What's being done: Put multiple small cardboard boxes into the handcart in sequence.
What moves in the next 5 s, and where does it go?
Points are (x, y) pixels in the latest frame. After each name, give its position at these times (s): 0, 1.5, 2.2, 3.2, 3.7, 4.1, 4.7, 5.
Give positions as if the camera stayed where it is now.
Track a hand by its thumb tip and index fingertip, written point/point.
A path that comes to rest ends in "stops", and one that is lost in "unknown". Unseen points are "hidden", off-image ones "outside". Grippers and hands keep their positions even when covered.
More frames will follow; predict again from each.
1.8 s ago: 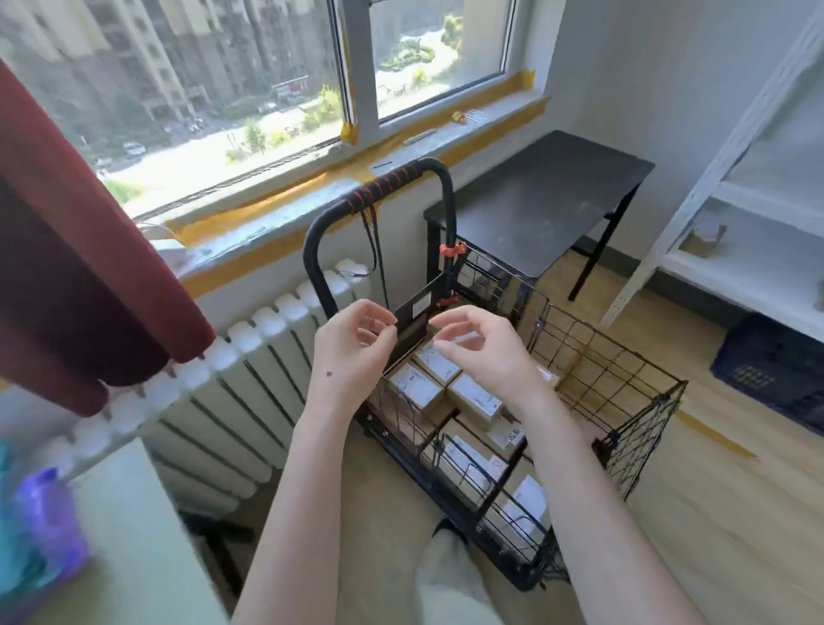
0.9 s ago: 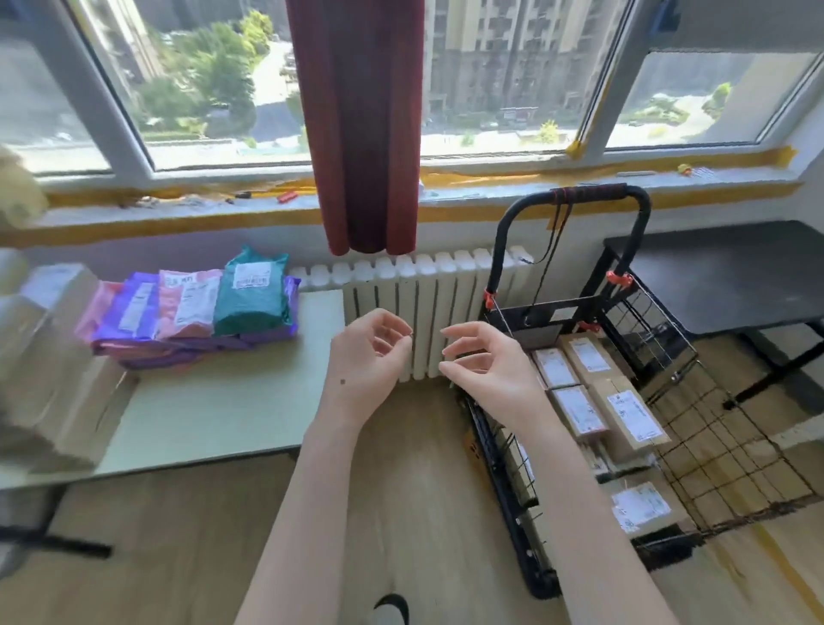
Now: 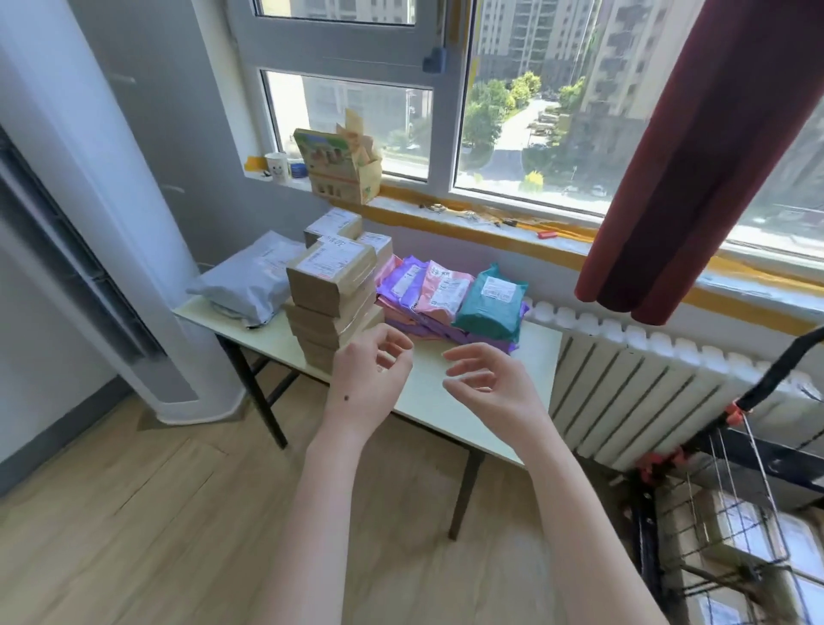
small cardboard box with handwritten overhanging label: (331, 273) (339, 278) (348, 271) (436, 341) (549, 375) (694, 465) outside outside
left hand: (407, 348)/(411, 350) (302, 264)/(290, 256) (296, 243)/(307, 249) (404, 301)/(412, 307) (508, 344)/(505, 338) (644, 416)/(635, 413) (802, 481)/(804, 486) outside
right hand: (441, 379)/(443, 359) (335, 278)/(378, 265) (344, 270)/(351, 265) (435, 334)/(470, 341) (546, 403)/(578, 416) (727, 520)/(758, 533) outside outside

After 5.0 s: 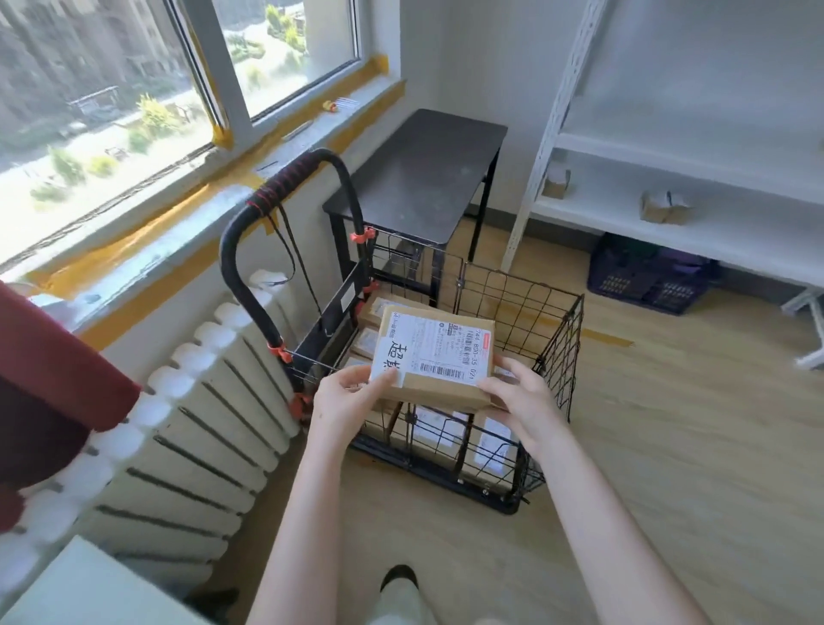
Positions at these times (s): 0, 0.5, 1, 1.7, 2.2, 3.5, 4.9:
small cardboard box with handwritten overhanging label: (435, 357) (439, 326) (439, 345) (416, 395) (411, 404) (412, 397) (412, 397)
left hand: (394, 367)/(383, 365) (416, 339)/(401, 330) (419, 334)/(411, 334) (397, 375)/(390, 379) (393, 382)/(385, 377) (405, 304)/(405, 304) outside/(146, 618)
right hand: (477, 384)/(482, 360) (463, 359)/(477, 337) (455, 368)/(468, 351) (432, 397)/(442, 401) (430, 402)/(443, 405) (446, 323)/(443, 316) (265, 549)/(230, 530)

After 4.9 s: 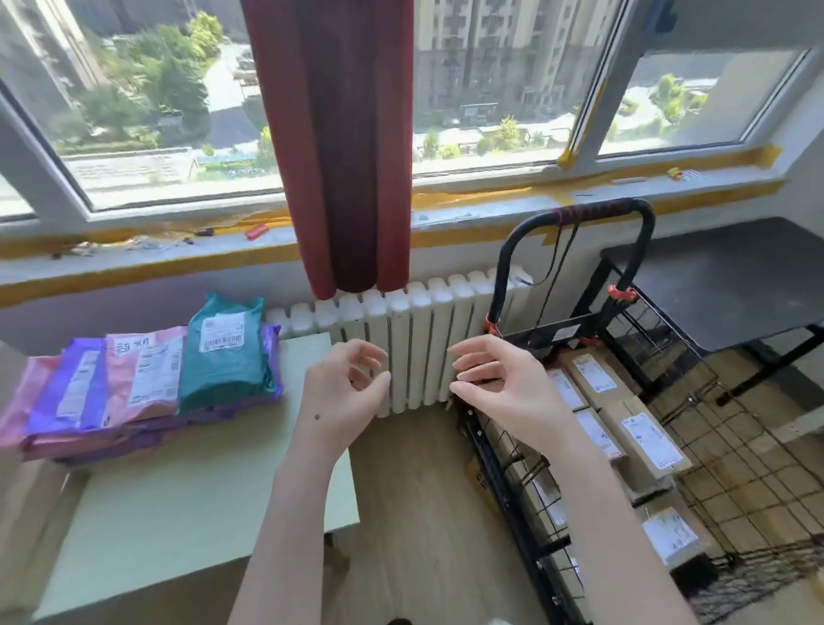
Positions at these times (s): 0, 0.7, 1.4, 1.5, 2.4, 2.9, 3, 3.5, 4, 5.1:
small cardboard box with white barcode label: hidden outside outside outside outside outside outside outside outside (507, 563)
left hand: (387, 372)/(387, 360) outside outside outside outside outside outside outside outside (421, 614)/(434, 547)
right hand: (453, 384)/(449, 356) (294, 591)/(275, 563) outside outside outside outside outside outside outside/(10, 588) outside

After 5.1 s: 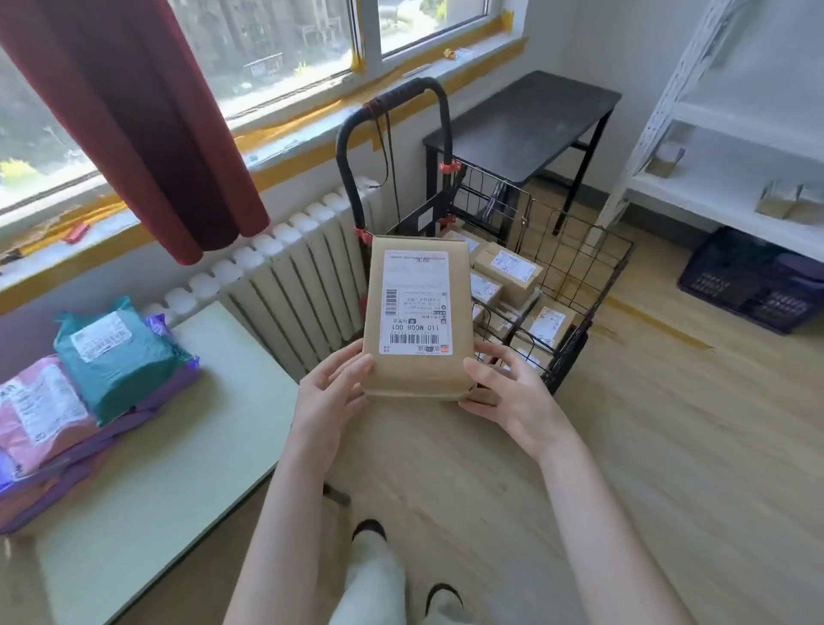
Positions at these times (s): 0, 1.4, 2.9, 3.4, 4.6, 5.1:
small cardboard box with white barcode label: (417, 316) (514, 252) (503, 312) (504, 310) stops
left hand: (373, 361)/(370, 341) (497, 238)/(495, 243) (491, 304)/(482, 297) (489, 304)/(482, 297) (509, 157)/(508, 155) (443, 128)/(443, 126)
right hand: (460, 366)/(467, 349) (518, 273)/(533, 268) (511, 314)/(522, 324) (510, 314)/(523, 323) (516, 171)/(516, 165) (462, 142)/(456, 131)

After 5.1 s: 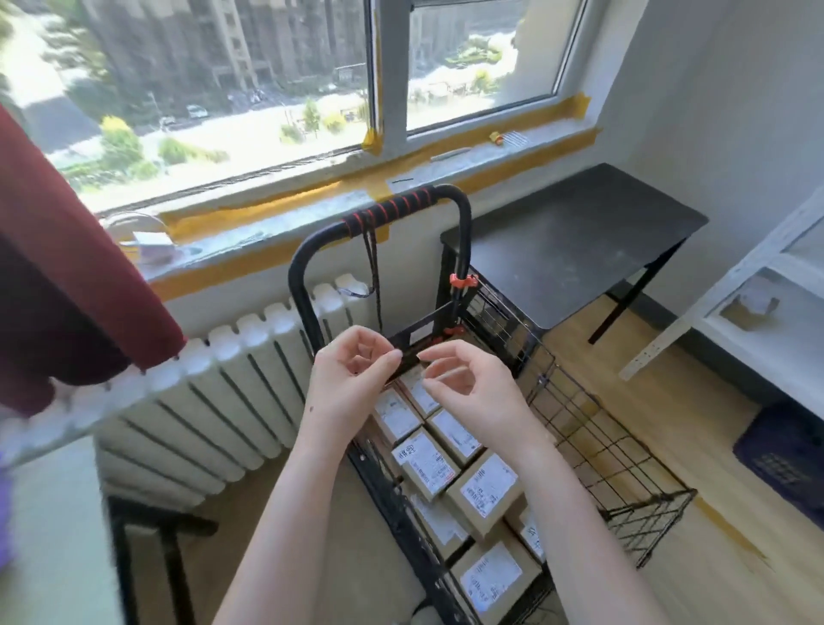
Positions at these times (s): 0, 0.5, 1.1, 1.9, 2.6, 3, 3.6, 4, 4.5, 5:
left hand: (398, 351)/(393, 357) (178, 511)/(161, 529) outside unknown
right hand: (426, 378)/(418, 359) (241, 541)/(226, 516) outside unknown

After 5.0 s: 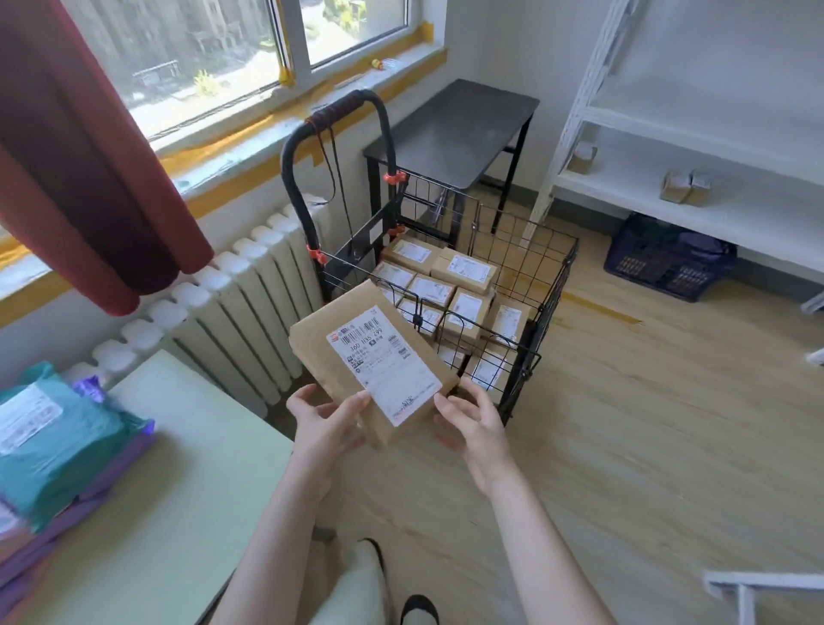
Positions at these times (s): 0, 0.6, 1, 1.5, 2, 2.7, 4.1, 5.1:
small cardboard box with white barcode label: (465, 313) (465, 313) (465, 313) (465, 313) (464, 321) (461, 341) (467, 356) (472, 337)
brown cardboard box with white shipping label: (373, 362) (429, 279) (467, 265) (520, 246) (522, 261) (520, 273) (514, 288) (514, 288)
left hand: (373, 391)/(319, 379) (416, 280)/(363, 277) (441, 247)/(417, 245) (513, 240)/(482, 244) (470, 295)/(461, 291) (487, 332)/(464, 299) (476, 312)/(461, 310) (455, 306)/(454, 290)
right hand: (428, 399)/(451, 378) (454, 301)/(471, 292) (474, 282)/(505, 286) (518, 254)/(529, 274) (520, 271)/(551, 273) (522, 281)/(551, 281) (498, 318)/(514, 323) (483, 326)/(496, 339)

